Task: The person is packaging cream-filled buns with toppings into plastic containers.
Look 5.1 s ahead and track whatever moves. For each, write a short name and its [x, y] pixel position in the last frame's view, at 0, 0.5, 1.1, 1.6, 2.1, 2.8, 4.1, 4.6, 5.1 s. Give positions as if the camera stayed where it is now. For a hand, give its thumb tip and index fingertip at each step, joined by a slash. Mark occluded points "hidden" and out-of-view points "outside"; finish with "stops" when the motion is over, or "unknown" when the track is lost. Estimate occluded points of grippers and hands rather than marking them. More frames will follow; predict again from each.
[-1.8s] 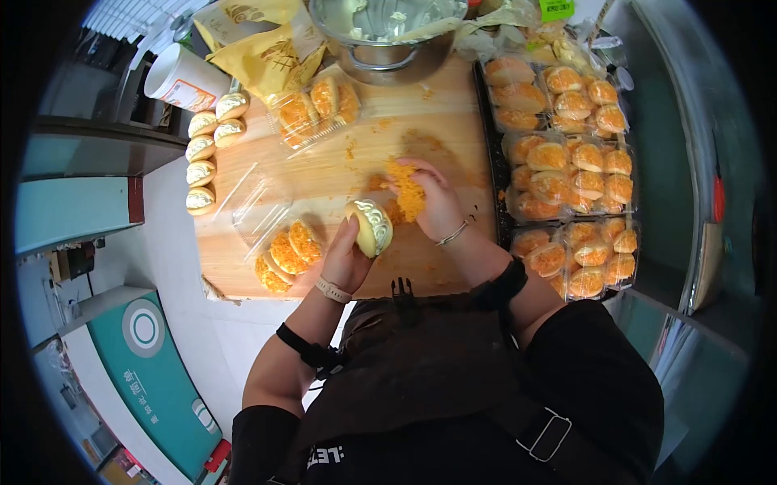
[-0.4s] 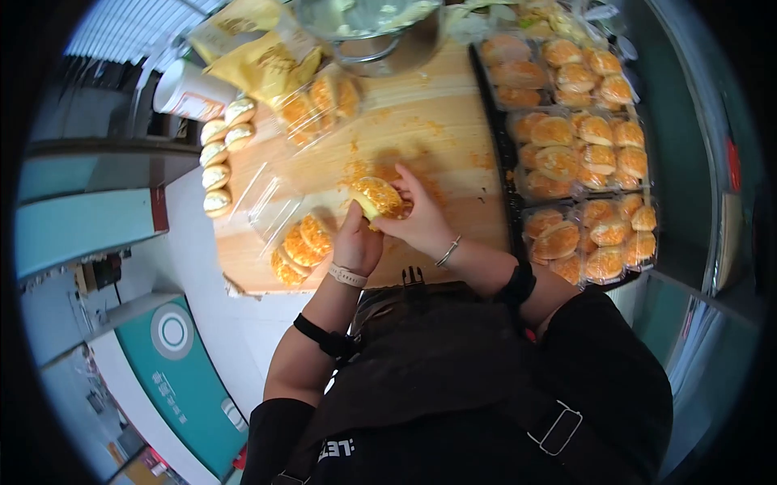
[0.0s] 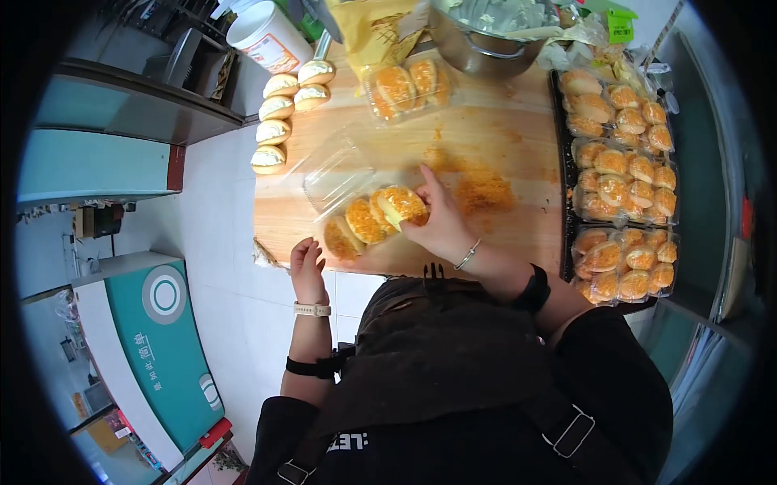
cream-filled bun: [401, 206] [369, 210] stops
cream-filled bun: [268, 159] [268, 159] [265, 172] [246, 219] [457, 181] [508, 180] [395, 232] [339, 225] [341, 227]
left hand: [313, 246]/[311, 239] [264, 193]/[233, 171] [267, 185]/[254, 169] [235, 243]/[227, 196] [448, 175]/[457, 160] [501, 175]/[498, 153] [407, 253]/[378, 213] [357, 223]/[324, 233] [255, 210]/[274, 198]
right hand: [405, 223]/[427, 169] [361, 230]/[375, 186] [435, 252]/[477, 224] [459, 190]/[476, 160] [526, 157]/[519, 147] [526, 212]/[544, 163] [453, 224]/[450, 175] [408, 198]/[406, 170] [348, 135]/[350, 138]

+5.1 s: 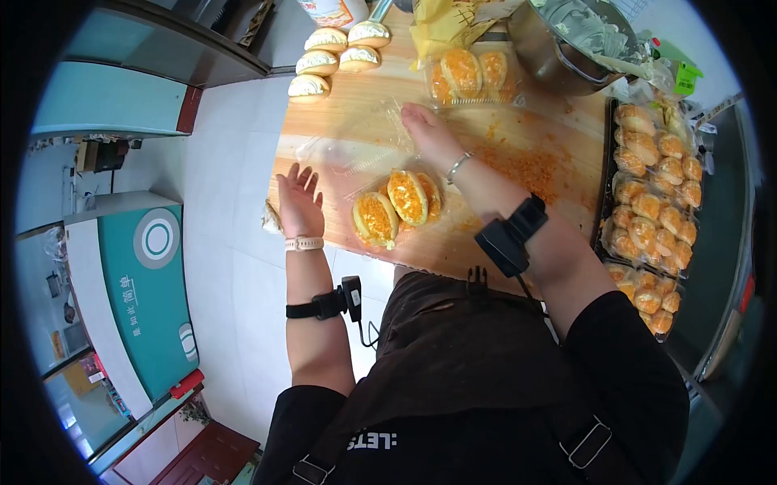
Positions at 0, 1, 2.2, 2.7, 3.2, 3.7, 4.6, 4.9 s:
clear plastic clamshell container: [382, 176] [391, 202] [479, 46] stops
left hand: [278, 174]/[301, 163] [364, 243]/[370, 244] [414, 85]/[412, 86] [437, 234]/[439, 245] [428, 344]/[423, 344] [450, 416]/[446, 417] [451, 430]/[446, 429] [451, 428]/[446, 427]
right hand: [404, 111]/[401, 114] [444, 212]/[442, 216] [534, 125]/[532, 123] [492, 376]/[514, 346] [452, 430]/[458, 433] [480, 419]/[482, 419] [486, 419]/[484, 417] [492, 422]/[491, 421]

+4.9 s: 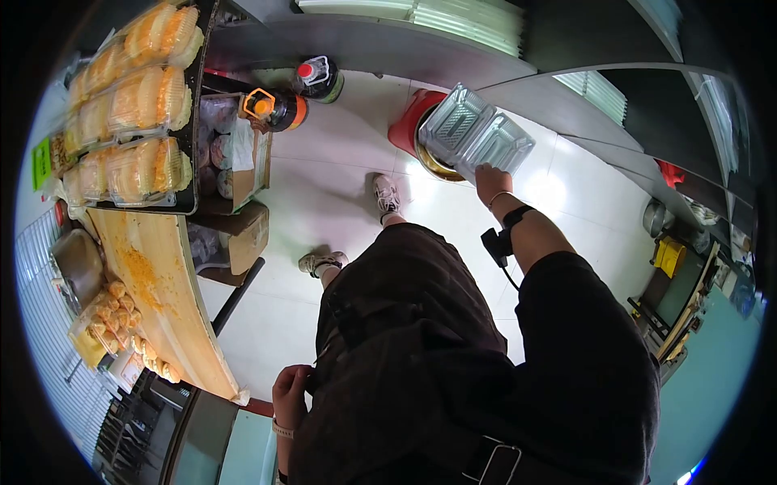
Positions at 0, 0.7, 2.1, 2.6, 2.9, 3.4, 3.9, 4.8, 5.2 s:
clear plastic clamshell container: [476, 135] [472, 139] [348, 161] [340, 169] [332, 153] [339, 170] [355, 135] [345, 126] [343, 121]
clear plastic clamshell container: hidden [471, 144] [350, 470] [334, 462] [321, 456] [341, 446] [365, 398] [338, 346] [338, 374]
left hand: [301, 368]/[307, 369] [294, 348]/[301, 346] [411, 443]/[404, 463] [398, 447]/[393, 464] [400, 443]/[388, 460] [413, 431]/[401, 447] [425, 409]/[419, 419] [421, 391]/[422, 400] [436, 410]/[424, 419]
right hand: [481, 176]/[482, 175] [477, 171]/[482, 172] [452, 483]/[358, 441] [443, 470]/[366, 417] [447, 465]/[392, 394] [474, 458]/[462, 400] [494, 426]/[499, 332] [494, 397]/[421, 304] [488, 413]/[426, 317]

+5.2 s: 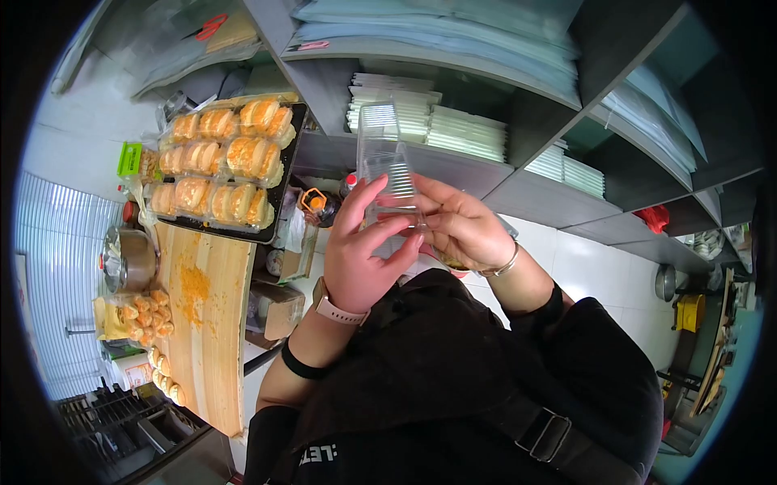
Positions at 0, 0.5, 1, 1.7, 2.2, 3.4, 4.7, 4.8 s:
cream-filled bun: [176, 394] [176, 394] [176, 394] [176, 394] [176, 394] [176, 394] [178, 408] [174, 423]
clear plastic clamshell container: [386, 170] [384, 167] [378, 165] [379, 170] [319, 225] [228, 392] [202, 389] [202, 389]
clear plastic clamshell container: [386, 170] [384, 169] [383, 164] [388, 152] [482, 218] hidden hidden hidden
left hand: [415, 237]/[407, 222] [412, 241]/[407, 225] [409, 239]/[404, 224] [382, 228]/[379, 189] [288, 266]/[285, 237] [234, 402]/[238, 397] [185, 407]/[179, 410] [180, 421]/[175, 422]
right hand: [430, 216]/[404, 172] [428, 207]/[399, 176] [423, 210]/[399, 181] [406, 223]/[400, 214] [508, 234]/[508, 232] [264, 332]/[267, 326] [227, 341]/[207, 306] [220, 331]/[205, 294]

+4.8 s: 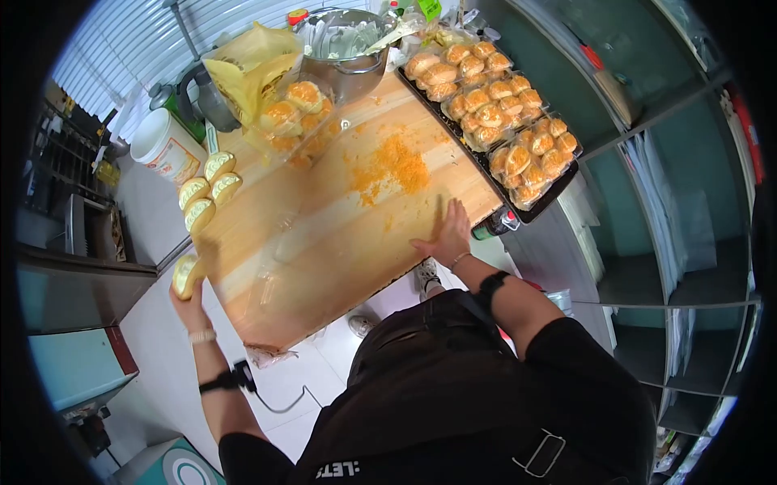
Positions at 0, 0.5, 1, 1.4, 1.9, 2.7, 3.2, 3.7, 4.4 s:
cream-filled bun: [187, 275] [272, 335] [271, 388] [212, 364] [211, 364] [217, 367] [235, 363] [286, 341] [389, 173]
handful of orange floss topping: hidden hidden hidden hidden hidden [264, 77] [341, 32] [393, 169] [406, 162]
left hand: [198, 279]/[181, 272] [267, 374]/[247, 343] [281, 428]/[247, 403] [218, 398]/[204, 372] [212, 390]/[200, 371] [219, 396]/[201, 373] [235, 393]/[206, 355] [295, 375]/[248, 334] [375, 163]/[384, 158]
right hand: [419, 242]/[453, 200] [389, 141]/[396, 96] [254, 79]/[258, 77] [276, 101]/[282, 97] [282, 109]/[287, 105] [235, 84]/[238, 89] [333, 17]/[321, 23] [410, 176]/[398, 137] [416, 136]/[411, 134]

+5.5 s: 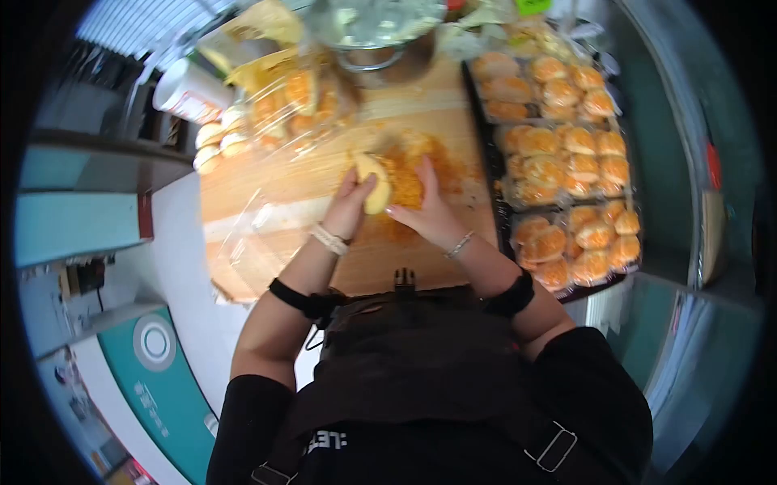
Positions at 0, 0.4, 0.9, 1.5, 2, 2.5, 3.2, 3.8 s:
cream-filled bun: [373, 183] [330, 232] [230, 273] [241, 243] stops
cream-filled bun: [208, 158] [208, 158] [208, 158] [208, 158] [208, 158] [212, 168] [304, 199] [386, 189]
handful of orange floss topping: [404, 179] [402, 181] [402, 181] [402, 181] [402, 181] [402, 181] [438, 183] [415, 173]
left hand: [371, 175]/[376, 163] [334, 255]/[297, 202] [235, 282]/[214, 270] [241, 256]/[223, 239] [201, 211]/[172, 198] [217, 177]/[198, 165] [282, 211]/[292, 174] [380, 176]/[396, 160]
right hand: [390, 209]/[423, 159] [338, 249]/[323, 187] [300, 243]/[305, 211] [306, 220]/[294, 198] [326, 214]/[325, 189] [395, 219]/[412, 162] [455, 162]/[440, 154] [421, 167]/[416, 138]

